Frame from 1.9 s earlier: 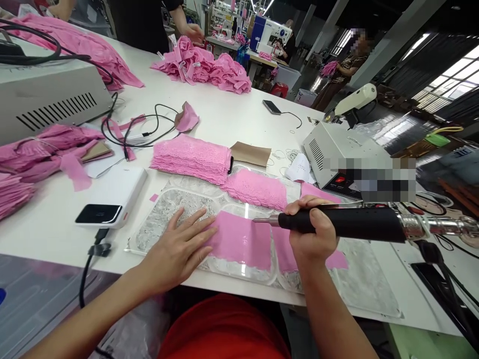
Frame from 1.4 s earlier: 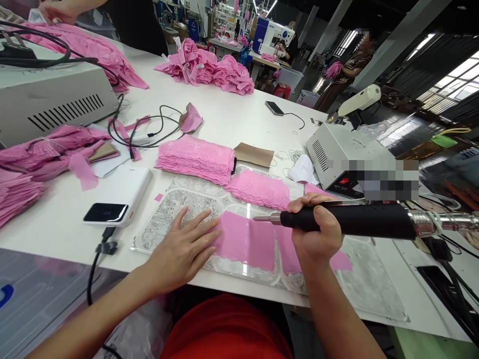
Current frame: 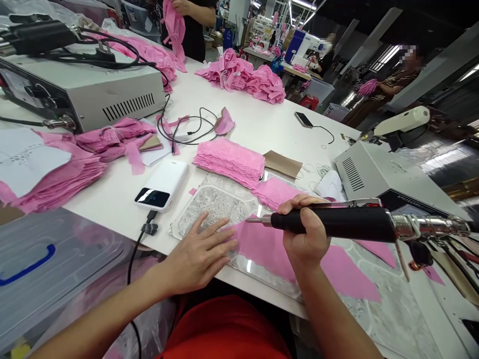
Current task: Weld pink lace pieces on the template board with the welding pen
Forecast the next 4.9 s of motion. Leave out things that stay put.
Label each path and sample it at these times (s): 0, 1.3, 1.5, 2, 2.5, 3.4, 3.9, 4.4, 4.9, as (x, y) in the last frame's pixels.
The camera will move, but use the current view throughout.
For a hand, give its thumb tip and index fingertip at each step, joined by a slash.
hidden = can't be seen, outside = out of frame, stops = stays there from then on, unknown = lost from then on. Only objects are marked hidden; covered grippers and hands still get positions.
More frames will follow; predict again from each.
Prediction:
black ultrasonic welding pen: (346, 223) (335, 228) (321, 230) (314, 229) (400, 239) (457, 259) (453, 254) outside outside
left hand: (227, 255)/(241, 243) (220, 261)/(231, 250) (221, 261)/(231, 249) (220, 259)/(231, 248) (217, 255)/(233, 250) (319, 288)/(320, 267) (317, 286)/(320, 267) (319, 268)/(323, 253) (319, 267)/(323, 252)
right hand: (302, 210)/(304, 206) (291, 218)/(290, 213) (280, 219)/(279, 214) (271, 218)/(272, 215) (352, 223)/(346, 206) (401, 237)/(397, 228) (394, 233)/(393, 231) outside (468, 262)/(468, 258)

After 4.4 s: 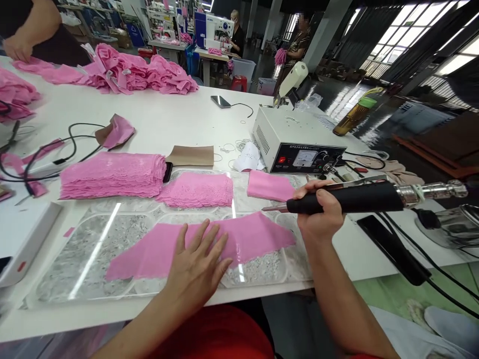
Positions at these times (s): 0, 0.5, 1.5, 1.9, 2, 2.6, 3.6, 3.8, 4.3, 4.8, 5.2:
black ultrasonic welding pen: (356, 199) (348, 201) (345, 200) (344, 199) (351, 201) (329, 205) (317, 206) (307, 207) (311, 209) (296, 216) (293, 215)
left hand: (226, 255)/(229, 237) (227, 253)/(230, 235) (233, 255)/(231, 236) (233, 256)/(231, 236) (232, 257)/(230, 237) (231, 257)/(228, 239) (231, 260)/(227, 240) (232, 260)/(227, 240) (224, 265)/(227, 254) (225, 286)/(229, 282) (226, 285)/(229, 280)
right hand: (319, 193)/(318, 189) (311, 196)/(312, 192) (310, 196)/(310, 192) (309, 194)/(310, 193) (312, 196)/(313, 193) (296, 201)/(297, 196) (284, 203)/(285, 198) (273, 205)/(274, 199) (276, 207)/(277, 201) (261, 218)/(261, 211) (257, 217)/(258, 213)

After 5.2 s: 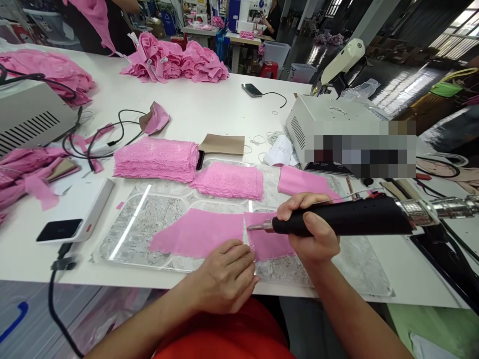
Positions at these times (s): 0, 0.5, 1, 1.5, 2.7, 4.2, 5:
black ultrasonic welding pen: (354, 217) (368, 225) (365, 225) (476, 232) (451, 228) outside outside
left hand: (258, 276)/(260, 272) (259, 274)/(263, 270) (258, 274)/(265, 270) (254, 242)/(259, 229) (257, 244)/(260, 229) (252, 244)/(258, 227) (252, 242)/(260, 229)
right hand: (304, 214)/(304, 210) (323, 226)/(316, 218) (323, 227)/(316, 219) (411, 212)/(407, 205) (389, 212)/(389, 209) (432, 235)/(431, 231) (459, 250)/(457, 243)

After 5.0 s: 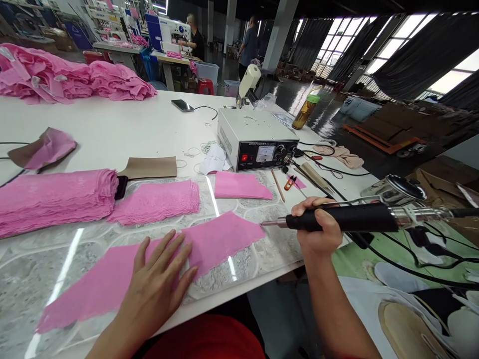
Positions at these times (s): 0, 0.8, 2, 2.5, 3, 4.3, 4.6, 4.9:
black ultrasonic welding pen: (354, 218) (365, 229) (376, 234) (334, 248) (297, 261) stops
layered pink lace panel: (101, 283) (101, 283) (101, 283) (101, 283) (101, 283) hidden (96, 320) (75, 273)
layered pink lace panel: (221, 238) (221, 238) (221, 238) (225, 235) (204, 242) (136, 289) (130, 291) (114, 250)
left hand: (189, 264)/(194, 246) (254, 279)/(258, 258) (258, 274)/(258, 256) (276, 243)/(272, 250) (182, 215)/(187, 216) (44, 341)/(52, 321) (34, 333)/(52, 332) (2, 251)/(5, 261)
right hand: (317, 213)/(317, 208) (325, 220)/(324, 214) (335, 221)/(333, 215) unknown

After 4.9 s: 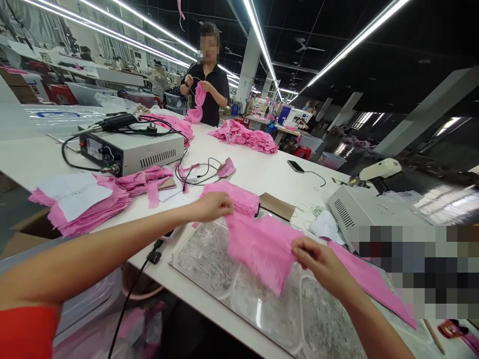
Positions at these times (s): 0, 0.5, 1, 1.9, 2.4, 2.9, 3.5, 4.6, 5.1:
layered pink lace panel: (260, 249) (229, 193) hidden hidden hidden hidden hidden hidden hidden
layered pink lace panel: (260, 247) (230, 192) hidden hidden hidden hidden hidden hidden hidden
sheer pink lace piece: hidden hidden hidden (283, 228) (257, 268) (264, 266) stops
sheer pink lace piece: hidden hidden hidden hidden hidden hidden hidden (267, 226) (289, 234)
left hand: (230, 211)/(228, 216) (213, 180)/(210, 182) (258, 228)/(259, 231) (264, 224)/(262, 231) (243, 235)/(243, 242) (258, 230)/(255, 225) (259, 229)/(256, 224) (259, 227)/(254, 223) (290, 244)/(278, 235)
right hand: (294, 248)/(298, 260) (254, 198)/(251, 200) (296, 246)/(295, 243) (293, 242)/(285, 239) (283, 262)/(275, 261) (283, 244)/(279, 243) (284, 242)/(278, 242) (267, 223)/(268, 229) (293, 215)/(290, 217)

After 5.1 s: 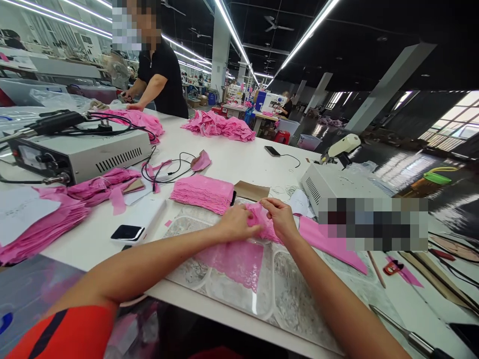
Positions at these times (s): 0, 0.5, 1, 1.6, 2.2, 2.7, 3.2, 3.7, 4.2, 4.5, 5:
sheer pink lace piece: (262, 217) (294, 252) (304, 269) (315, 286) (312, 285) (312, 285) (312, 285) hidden hidden hidden hidden
plain pink fabric piece: hidden hidden hidden hidden (325, 233) (324, 233) (317, 277) (320, 286) (319, 285) (321, 286) (331, 285)
left hand: (261, 227)/(251, 220) (287, 249)/(283, 249) (289, 274)/(286, 272) (299, 272)/(295, 273) (311, 234)/(308, 228) (318, 229)/(312, 225) (293, 274)/(294, 281) (289, 282)/(292, 292) (291, 284)/(293, 291) (291, 297)/(294, 290) (321, 314)/(318, 298)
right hand: (260, 199)/(260, 201) (332, 248)/(326, 248) (334, 290)/(327, 289) (363, 300)/(351, 288) (349, 246)/(340, 241) (334, 247)/(331, 242) (342, 300)/(331, 296) (342, 322)/(333, 312) (340, 318)/(329, 310) (338, 316)/(329, 316) (341, 309)/(337, 318)

